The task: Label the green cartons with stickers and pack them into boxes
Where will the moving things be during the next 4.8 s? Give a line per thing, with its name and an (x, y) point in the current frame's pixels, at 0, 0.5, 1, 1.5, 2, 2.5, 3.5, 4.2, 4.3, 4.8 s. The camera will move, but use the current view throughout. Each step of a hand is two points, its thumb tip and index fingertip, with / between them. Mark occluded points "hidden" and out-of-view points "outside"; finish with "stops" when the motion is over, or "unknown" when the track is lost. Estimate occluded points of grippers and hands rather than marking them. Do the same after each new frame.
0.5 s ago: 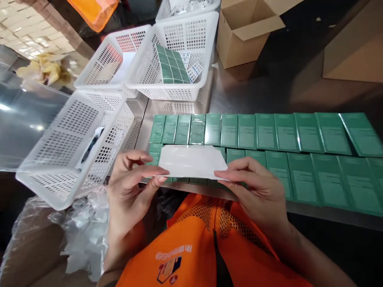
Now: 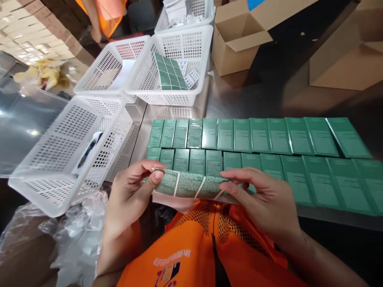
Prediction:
white backing sheet with green stickers: (190, 186) (187, 185) (184, 185) (189, 182) (190, 184) (188, 185) (186, 192) (206, 235) (207, 236) (206, 238)
green printed sticker: hidden (235, 153) (210, 134) stops
right hand: (221, 180)/(220, 174) (250, 152)/(249, 152) (208, 123)/(210, 124) (211, 126)/(211, 127) (211, 126)/(211, 127) (211, 129)/(213, 113) unknown

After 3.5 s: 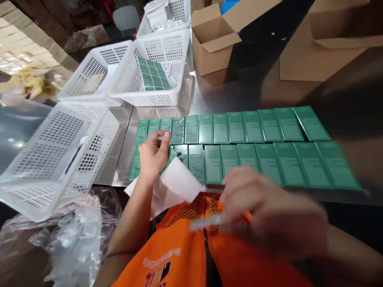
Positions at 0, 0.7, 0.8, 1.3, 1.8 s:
white backing sheet with green stickers: (168, 183) (188, 221) (189, 222) (189, 225) (188, 214)
left hand: (170, 134)/(171, 139) (209, 177)/(204, 187) (208, 178)/(204, 188) (207, 178)/(205, 187) (198, 160)/(194, 170)

